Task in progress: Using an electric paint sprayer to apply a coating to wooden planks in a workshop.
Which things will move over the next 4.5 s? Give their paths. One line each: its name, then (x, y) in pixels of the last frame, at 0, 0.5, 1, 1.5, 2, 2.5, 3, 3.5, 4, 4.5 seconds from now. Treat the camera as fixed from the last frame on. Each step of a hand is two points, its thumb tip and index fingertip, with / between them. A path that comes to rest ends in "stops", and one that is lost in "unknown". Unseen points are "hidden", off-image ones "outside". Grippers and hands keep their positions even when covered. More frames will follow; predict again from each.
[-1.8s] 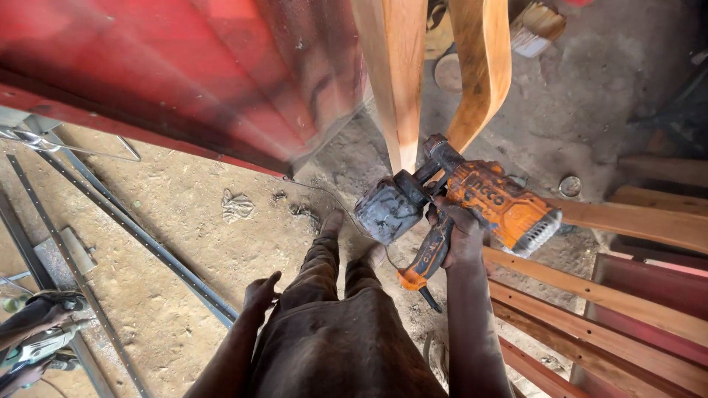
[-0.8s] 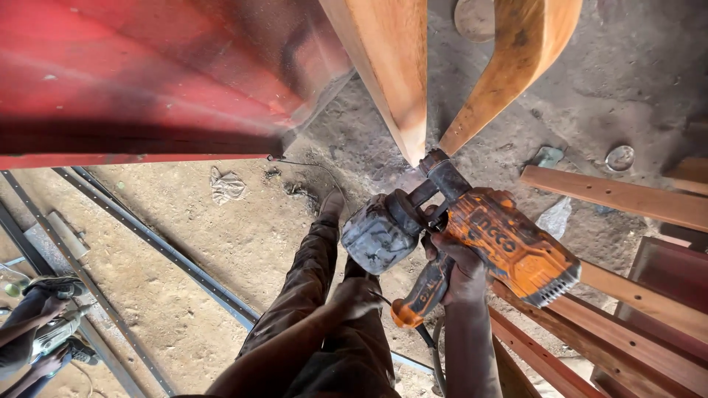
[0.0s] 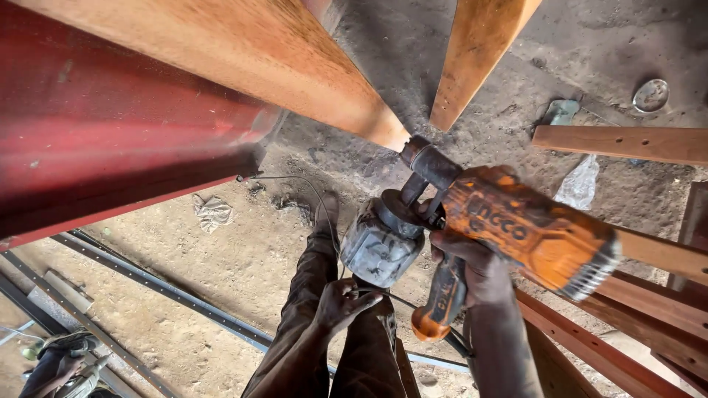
orange electric paint sprayer: (476, 219) (488, 205) (463, 195) (457, 210) (444, 213) (442, 197) (454, 197) (459, 194) (461, 187) (459, 182)
black power cord: (382, 292) (398, 278) (394, 270) (391, 261) (387, 254) (386, 249) (389, 251) (392, 253) (402, 243) (406, 246)
left hand: (378, 295)/(344, 302) (386, 280)/(356, 295) (372, 280)/(352, 294) (368, 278)/(365, 292) (363, 273)/(361, 288) (361, 272)/(358, 285) (363, 276)/(360, 285) (367, 276)/(364, 284) (374, 267)/(370, 277) (376, 272)/(373, 282)
right hand: (445, 242)/(451, 251) (454, 220)/(455, 227) (437, 204)/(444, 205) (444, 221)/(443, 216) (418, 222)/(422, 220) (422, 203)/(426, 204) (433, 203)/(439, 202) (441, 199)/(448, 197) (445, 192)/(449, 192) (445, 185)/(443, 188)

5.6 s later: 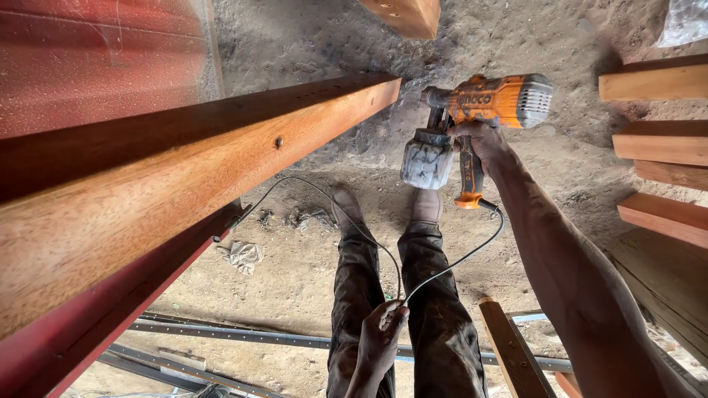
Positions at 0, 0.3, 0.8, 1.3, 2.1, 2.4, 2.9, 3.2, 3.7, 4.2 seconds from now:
orange electric paint sprayer: (470, 114) (474, 97) (483, 95) (489, 139) (482, 98) (465, 81) (509, 108) hidden hidden hidden
black power cord: (414, 292) (417, 286) (440, 287) (434, 318) (436, 300) (441, 278) (456, 384) outside hidden hidden
left hand: (406, 309)/(406, 301) (412, 302)/(409, 293) (431, 307)/(428, 297) (422, 335)/(422, 324) (423, 322)/(421, 313) (431, 306)/(428, 300) outside outside unknown
right hand: (449, 133)/(454, 124) (452, 115)/(457, 114) (462, 123)/(463, 124) (538, 159)/(473, 151) (458, 126)/(475, 116) (446, 105)/(452, 98) (472, 168)/(484, 138) (489, 317)/(475, 278) unknown

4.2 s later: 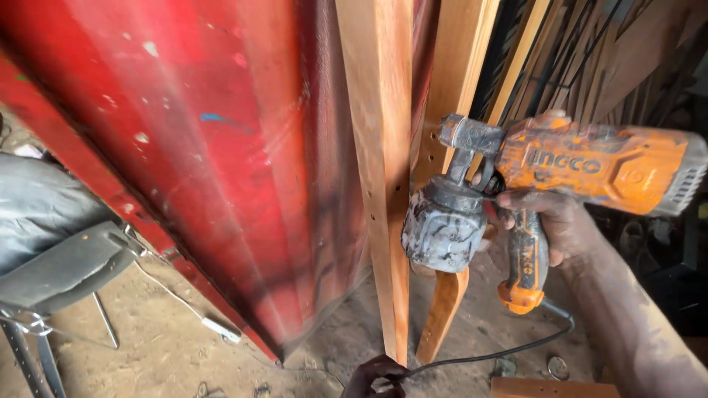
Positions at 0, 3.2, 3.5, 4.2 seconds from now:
orange electric paint sprayer: (548, 177) hidden (524, 334) (501, 177)
straight wooden plank: (384, 155) (375, 166) (379, 174) (377, 180)
black power cord: (431, 365) hidden hidden (405, 388)
left hand: (406, 390)/(409, 373) (417, 186)/(338, 181) (402, 222)/(327, 208) (368, 328)/(376, 320)

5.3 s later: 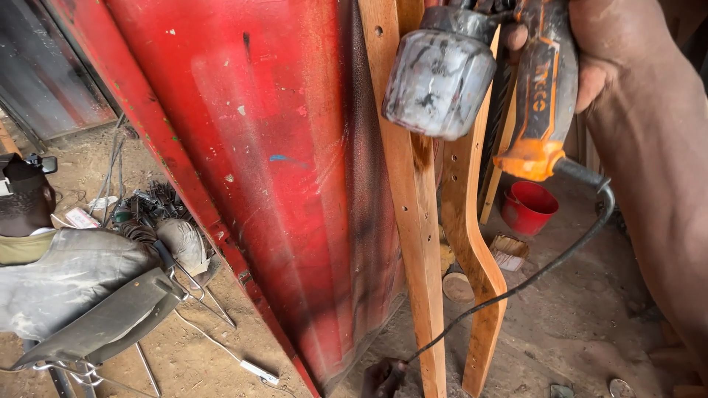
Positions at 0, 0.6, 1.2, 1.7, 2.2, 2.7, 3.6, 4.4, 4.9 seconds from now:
orange electric paint sprayer: (514, 61) (526, 64) (542, 156) (530, 265) (527, 273) (522, 183) (474, 72) (475, 176) (477, 281)
black power cord: (448, 328) (443, 320) (422, 338) (406, 364) (403, 372) (406, 353) (419, 339) (409, 366) (397, 376)
left hand: (404, 363)/(408, 370) (391, 363)/(392, 361) (377, 370)/(382, 370) (371, 377)/(381, 374) (370, 382)/(382, 380) (360, 379)/(373, 380) (361, 360)/(376, 360) (363, 377)/(374, 379) (359, 388)/(371, 389)
right hand: outside outside (509, 161)/(517, 153) (504, 264)/(509, 258) (502, 266)/(506, 257) (499, 175)/(496, 162) outside/(459, 6) (436, 183)/(451, 171) (448, 277)/(458, 253)

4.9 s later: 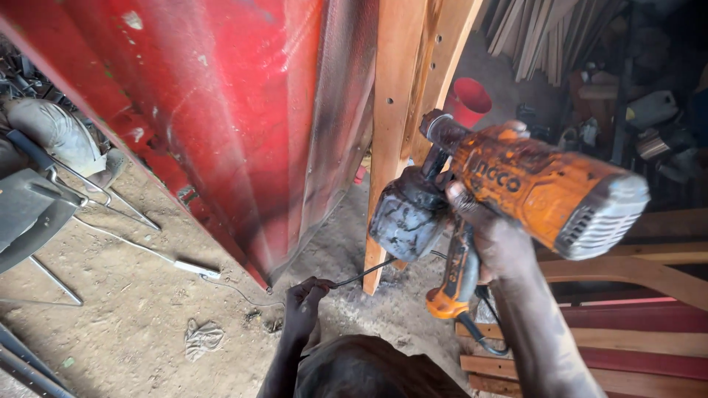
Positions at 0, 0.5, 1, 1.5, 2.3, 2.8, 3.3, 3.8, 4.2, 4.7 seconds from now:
orange electric paint sprayer: (487, 193) (458, 243) (480, 240) (491, 224) (474, 251) (383, 288) (386, 254) (429, 269) (463, 234) (460, 256)
black power cord: (360, 275) (341, 292) (348, 295) (362, 295) (348, 316) (286, 307) (271, 299) (292, 315) (330, 315) (342, 333)
left hand: (323, 289)/(334, 288) (315, 295)/(326, 294) (323, 302)/(332, 301) (337, 308)/(344, 308) (324, 334)/(330, 331) (253, 321)/(259, 322) (237, 323)/(250, 324) (257, 332)/(267, 334) (299, 334)/(306, 336) (314, 348)/(319, 349)
right hand: (454, 189)/(464, 160) (429, 244)/(436, 244) (462, 230)/(458, 227) (472, 212)/(465, 213) (451, 235)/(440, 238) (370, 274)/(366, 280) (363, 238)/(354, 251) (415, 257)/(429, 256) (448, 227)/(447, 228) (446, 250)/(441, 250)

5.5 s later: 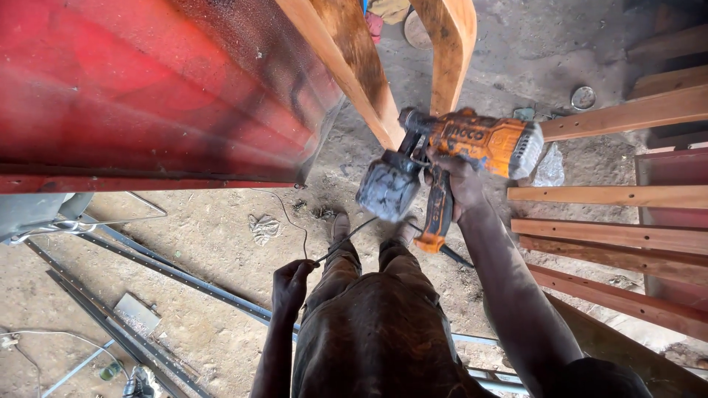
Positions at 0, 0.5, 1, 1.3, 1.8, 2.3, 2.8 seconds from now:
orange electric paint sprayer: (454, 149) (454, 155) (461, 151) (460, 152) (452, 164) (453, 161) (453, 149)
black power cord: (341, 242) (345, 245) (353, 242) (359, 243) (366, 246) (369, 240) (370, 237)
left hand: (311, 263)/(319, 262) (317, 264)/(322, 263) (325, 265)/(331, 264) (331, 264)/(336, 265) (336, 265)/(343, 268) (338, 261)/(345, 265) (344, 258)/(350, 261)
right hand: (429, 151)/(433, 142) (430, 155)/(435, 152) (438, 148)/(439, 148) (437, 153)/(437, 151) (433, 168)/(436, 165) (435, 165)/(436, 163) (436, 152)/(442, 150)

